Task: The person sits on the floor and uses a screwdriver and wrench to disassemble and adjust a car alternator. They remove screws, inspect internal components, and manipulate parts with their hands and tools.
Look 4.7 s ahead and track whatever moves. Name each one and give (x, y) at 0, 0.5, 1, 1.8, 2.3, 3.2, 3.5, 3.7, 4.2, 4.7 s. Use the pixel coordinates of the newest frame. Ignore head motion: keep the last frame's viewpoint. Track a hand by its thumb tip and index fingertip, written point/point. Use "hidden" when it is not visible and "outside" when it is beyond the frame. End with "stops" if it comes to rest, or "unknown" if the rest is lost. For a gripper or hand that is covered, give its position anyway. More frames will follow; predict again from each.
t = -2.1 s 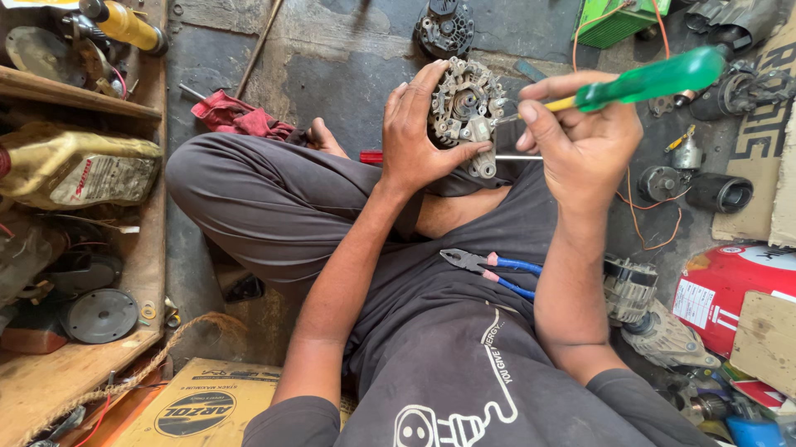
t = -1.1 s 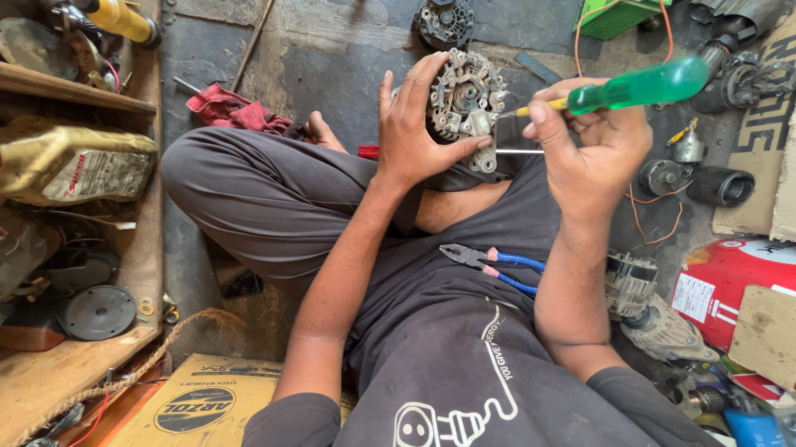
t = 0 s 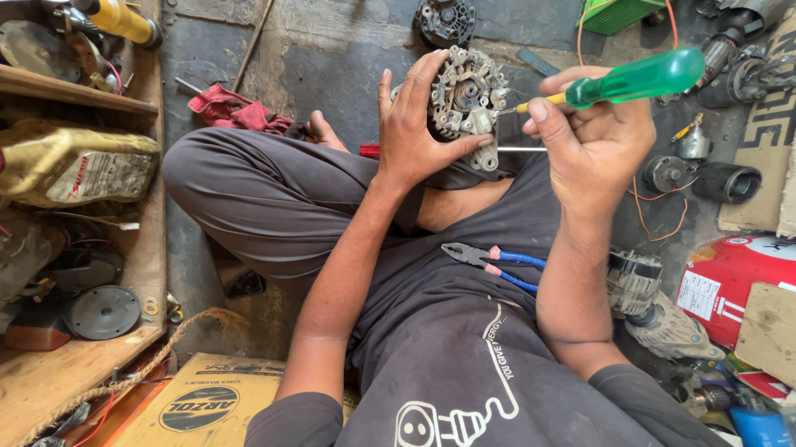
green-handled screwdriver: (595, 91) (594, 100) (598, 95) (602, 87) (597, 78) (590, 77) (590, 81) (595, 72) (602, 77) (595, 74)
right hand: (539, 97)/(568, 80) (538, 100)/(563, 90) (541, 104)/(571, 82) (550, 98)/(569, 85) (552, 102)/(563, 80) (557, 101)/(562, 73) (547, 102)/(564, 74) (559, 99)/(565, 71) stops

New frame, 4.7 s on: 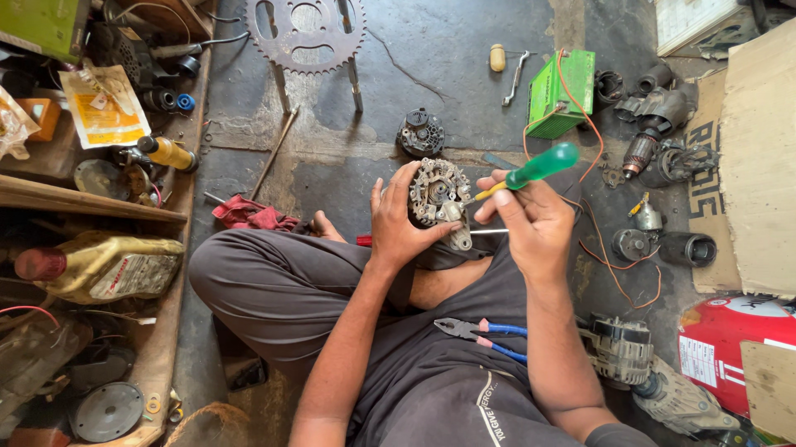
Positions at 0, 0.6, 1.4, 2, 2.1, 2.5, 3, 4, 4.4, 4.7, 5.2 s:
green-handled screwdriver: (522, 176) (520, 192) (516, 183) (524, 183) (518, 181) (536, 117) (671, 51) (522, 192) (502, 195) (500, 198) (498, 190)
right hand: (500, 195)/(499, 177) (486, 195)/(504, 186) (497, 201)/(497, 183) (495, 194)/(496, 182) (494, 193)/(495, 183) (532, 139)/(507, 137) outside/(656, 32) (487, 196)/(494, 188) (474, 203)/(473, 195) (460, 204)/(478, 195) (470, 195)/(481, 194)

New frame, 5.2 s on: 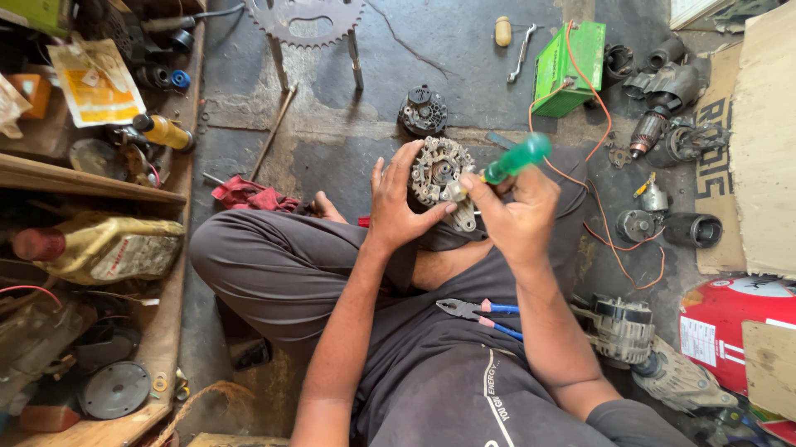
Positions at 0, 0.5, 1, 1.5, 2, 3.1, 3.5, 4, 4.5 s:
silver car alternator: (442, 176) (447, 161) (450, 156) (447, 157) (447, 165) (423, 157) (432, 168) stops
green-handled screwdriver: (500, 170) (498, 182) (530, 163) (520, 159) (495, 171) (501, 177) (463, 168) (463, 161) (473, 165)
left hand: (452, 209)/(415, 143) (452, 191)/(445, 169) (454, 181)/(447, 174) (457, 185)/(450, 173) (469, 186)/(432, 130) (455, 189)/(432, 125) stops
right hand: (471, 176)/(483, 175) (475, 186)/(478, 173) (569, 166)/(522, 149) (559, 150)/(502, 159) (548, 142)/(530, 168) (498, 221)/(518, 202) (492, 152)/(510, 163) (479, 137)/(503, 149) (492, 98)/(501, 144)

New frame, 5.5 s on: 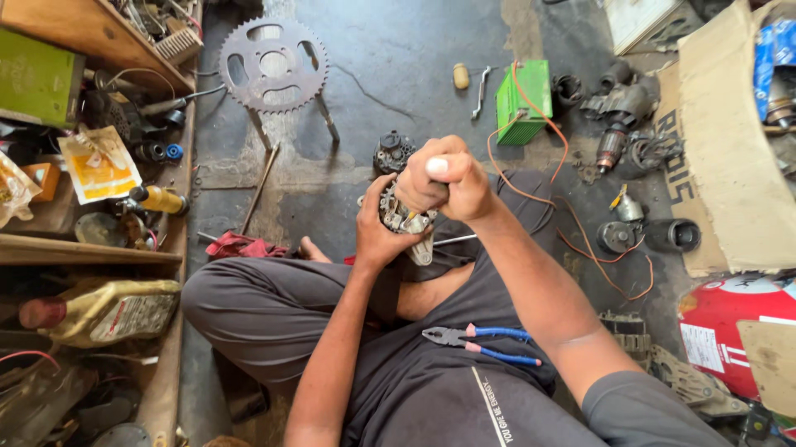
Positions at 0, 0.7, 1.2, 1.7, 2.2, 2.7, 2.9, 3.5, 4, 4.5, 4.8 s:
green-handled screwdriver: (417, 207) (423, 206) (416, 184) (384, 213) (425, 206) (467, 198) (446, 205) (429, 206) (407, 212) (393, 210) (392, 214)
left hand: (429, 228)/(391, 176) (429, 226)/(389, 177) (427, 229)/(388, 182) (428, 229)/(386, 182) (419, 221)/(387, 180) (437, 236)/(410, 192) (435, 229)/(421, 213) (437, 230)/(397, 188) (438, 231)/(396, 188) (435, 231)/(374, 184) (434, 228)/(383, 183)
right hand: (437, 172)/(446, 197) (445, 151)/(450, 189) (432, 177)/(431, 207) (422, 200)/(432, 221) (413, 229)/(418, 247) (550, 186)/(503, 222) (522, 189)/(488, 224) (505, 196)/(479, 225) (475, 208)/(470, 235) (467, 223)/(468, 239) (456, 198)/(469, 218)

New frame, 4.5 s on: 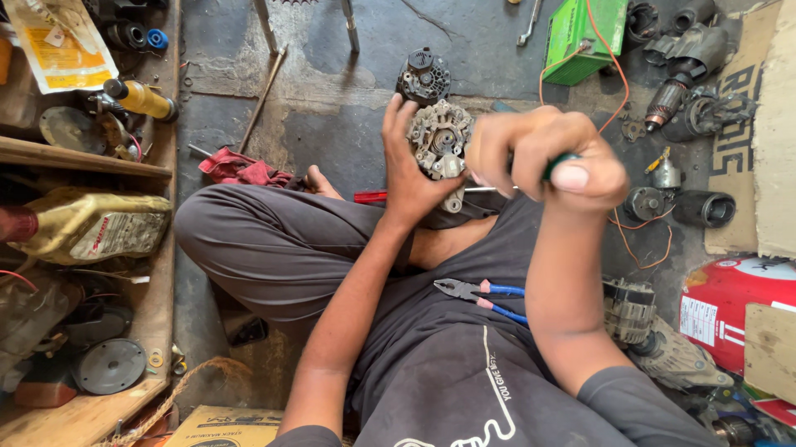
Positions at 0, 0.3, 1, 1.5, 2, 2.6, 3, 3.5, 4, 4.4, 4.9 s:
silver car alternator: (442, 143) (440, 136) (436, 139) (439, 139) (441, 142) (445, 135) (446, 145) (427, 163) (432, 158) (422, 164) (418, 179)
green-handled screwdriver: (541, 168) (512, 168) (519, 169) (521, 158) (520, 162) (528, 270) (402, 290) stops
left hand: (473, 169)/(410, 101) (470, 165)/(419, 101) (468, 166)/(419, 101) (472, 165)/(420, 102) (470, 165)/(418, 104) (465, 169)/(427, 86) (464, 170)/(438, 97) (398, 152)/(404, 114) (380, 161)/(404, 114) (343, 146)/(401, 111) (336, 137)/(414, 119)
right hand: (569, 180)/(545, 195) (551, 141)/(545, 166) (530, 135)/(510, 168) (536, 130)/(512, 164) (566, 115)/(528, 154) (497, 269)/(487, 250) (444, 270)/(447, 245) (447, 226)/(481, 174) (443, 206)/(480, 177) (440, 212)/(468, 187) (449, 216)/(426, 228)

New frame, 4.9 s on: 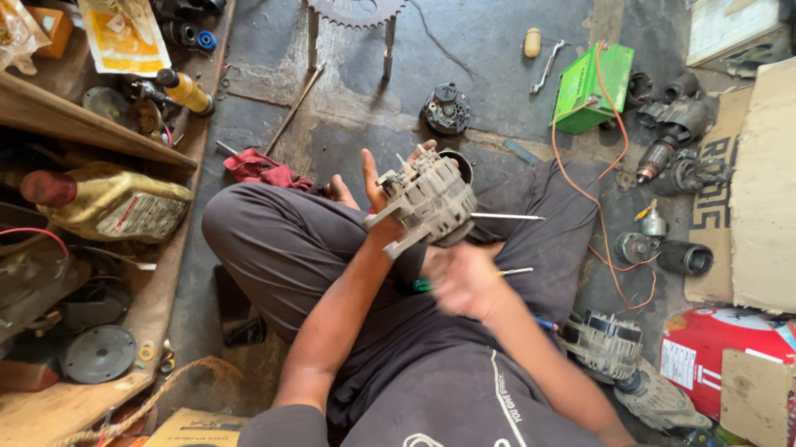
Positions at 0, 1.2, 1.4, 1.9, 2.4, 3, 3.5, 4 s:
silver car alternator: (429, 199) (421, 194) (419, 191) (419, 193) (416, 193) (418, 189) stops
left hand: (358, 150)/(432, 144) (356, 153)/(422, 147) (349, 153)/(413, 143) (357, 154)/(421, 148) (361, 152)/(424, 150) (355, 151)/(415, 146) (357, 151)/(418, 147) (351, 155)/(408, 145)
right hand: (453, 238)/(429, 248) (460, 244)/(443, 260) (455, 248)/(470, 224) (431, 233)/(460, 212) (433, 233)/(457, 209) (445, 240)/(441, 251) (477, 223)/(465, 236) (443, 242)/(468, 205)

